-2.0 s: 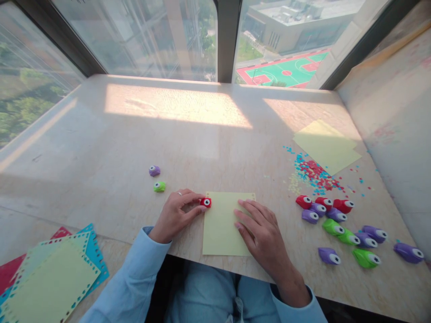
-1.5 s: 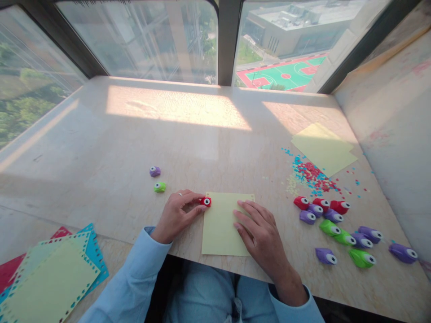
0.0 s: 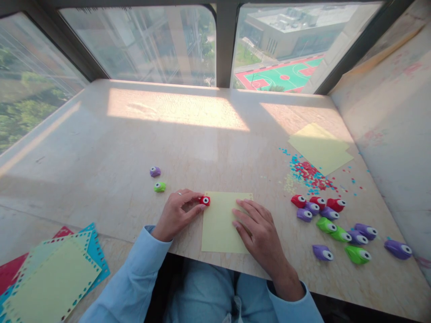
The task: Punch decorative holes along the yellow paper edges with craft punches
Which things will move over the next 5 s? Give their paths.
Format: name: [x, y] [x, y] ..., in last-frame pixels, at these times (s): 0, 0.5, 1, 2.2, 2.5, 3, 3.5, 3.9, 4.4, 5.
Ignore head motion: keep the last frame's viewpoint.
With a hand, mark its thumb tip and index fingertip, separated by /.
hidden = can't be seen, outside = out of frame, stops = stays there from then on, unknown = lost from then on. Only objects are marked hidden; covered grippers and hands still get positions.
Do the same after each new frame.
red craft punch: [205, 200] [205, 201] [206, 202] [205, 201] [206, 200] [205, 200] [190, 202] [174, 201] [154, 206] [150, 205]
left hand: [205, 204]/[206, 198] [199, 191]/[197, 195] [205, 197]/[195, 200] [202, 201]/[205, 198] [202, 202]/[203, 202] [203, 200]/[202, 199] [187, 198]/[192, 196] [179, 205]/[179, 195] [156, 208]/[160, 198] [176, 206]/[179, 209]
right hand: [237, 221]/[231, 213] [257, 215]/[251, 209] [257, 216]/[250, 211] [256, 216]/[248, 211] [254, 216]/[247, 210] [251, 218]/[242, 213] [250, 218]/[242, 213] [251, 219]/[243, 213] [251, 220]/[244, 214] [257, 220]/[251, 213]

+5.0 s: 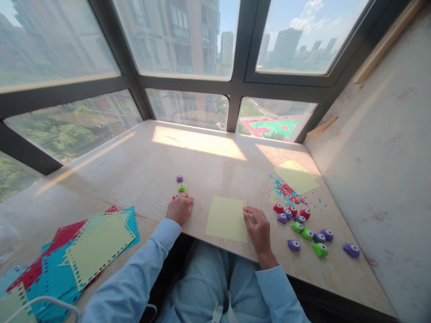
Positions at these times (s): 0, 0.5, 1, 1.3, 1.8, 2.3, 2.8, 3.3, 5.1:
red craft punch: [175, 197] [175, 193] [168, 186] stops
purple craft punch: [282, 218] [282, 218] [282, 218] [282, 218] [282, 218] [282, 218] [269, 214] [252, 206] [252, 205]
green craft punch: [182, 188] [181, 188] [175, 182] stops
left hand: [192, 201]/[192, 206] [193, 197]/[194, 200] [186, 187]/[186, 186] [192, 188]/[193, 187] [229, 208]/[233, 208] [227, 211]/[230, 215] [236, 229]/[235, 209] [235, 228]/[237, 211] unknown
right hand: [246, 212]/[243, 210] [246, 212]/[243, 210] [246, 212]/[243, 210] [250, 212]/[246, 209] [286, 234]/[280, 229] [287, 221]/[284, 214] [271, 214]/[268, 213] [253, 208]/[248, 204] [254, 207]/[250, 202]

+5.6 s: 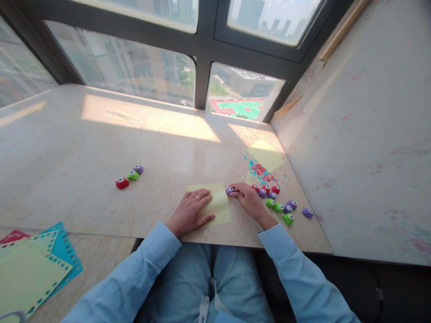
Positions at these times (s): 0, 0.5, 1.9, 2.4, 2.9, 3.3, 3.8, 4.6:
right hand: [233, 192]/[228, 189] [232, 193]/[228, 190] [228, 193]/[225, 192] [230, 190]/[230, 192] [226, 190]/[228, 193] stops

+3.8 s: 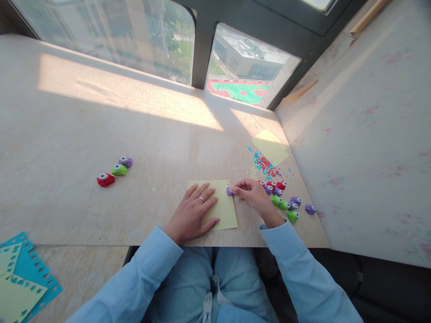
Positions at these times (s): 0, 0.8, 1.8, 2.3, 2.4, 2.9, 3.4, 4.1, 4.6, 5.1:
purple craft punch: [230, 191] [230, 192] [238, 186] [245, 183] [247, 183] [219, 196] [194, 189] [176, 189] stops
left hand: [218, 220]/[219, 201] [217, 220]/[220, 201] [217, 220]/[219, 201] [220, 220]/[221, 200] [217, 214]/[220, 200] [215, 198]/[221, 195] [198, 200]/[197, 184] [178, 191]/[177, 183] [211, 223]/[208, 206] [211, 223]/[209, 203]
right hand: [231, 189]/[234, 190] [229, 189]/[238, 192] [236, 189]/[236, 182] [246, 187]/[246, 180] [247, 187]/[248, 179] [225, 203]/[219, 192] [220, 205]/[215, 193] [239, 207]/[239, 194] [242, 208]/[239, 198] [239, 198]/[233, 194]

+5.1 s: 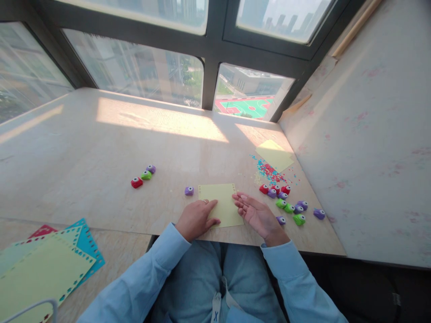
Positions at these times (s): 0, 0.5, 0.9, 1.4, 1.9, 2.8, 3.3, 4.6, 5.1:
purple craft punch: [189, 191] [189, 191] [189, 191] [190, 191] [190, 191] [194, 193] [194, 192] [206, 193] [205, 193]
left hand: [219, 221]/[217, 204] [219, 220]/[216, 204] [219, 220]/[216, 203] [207, 197]/[207, 195] [191, 195]/[191, 188] [192, 195]/[197, 190] [196, 195]/[195, 189] [205, 195]/[204, 192] [205, 197]/[204, 192]
right hand: [242, 197]/[238, 195] [244, 199]/[240, 197] [239, 191]/[233, 193] [235, 195]/[234, 195] [236, 193]/[235, 194] [233, 195]/[232, 196] [230, 194]/[229, 195] [241, 195]/[239, 196] [241, 196]/[239, 196]

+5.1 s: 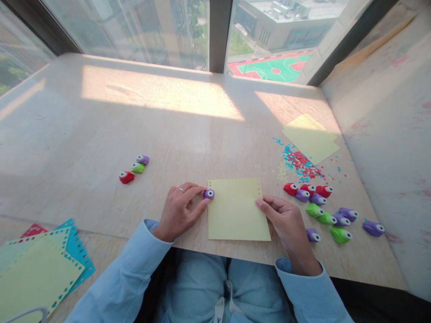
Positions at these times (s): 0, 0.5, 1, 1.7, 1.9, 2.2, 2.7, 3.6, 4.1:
left hand: [208, 199]/[207, 191] [199, 191]/[199, 183] [209, 188]/[195, 205] [216, 193]/[200, 203] [216, 193]/[199, 201] [216, 198]/[202, 194] [214, 197]/[204, 193] [216, 196]/[204, 188] [203, 195]/[211, 188]

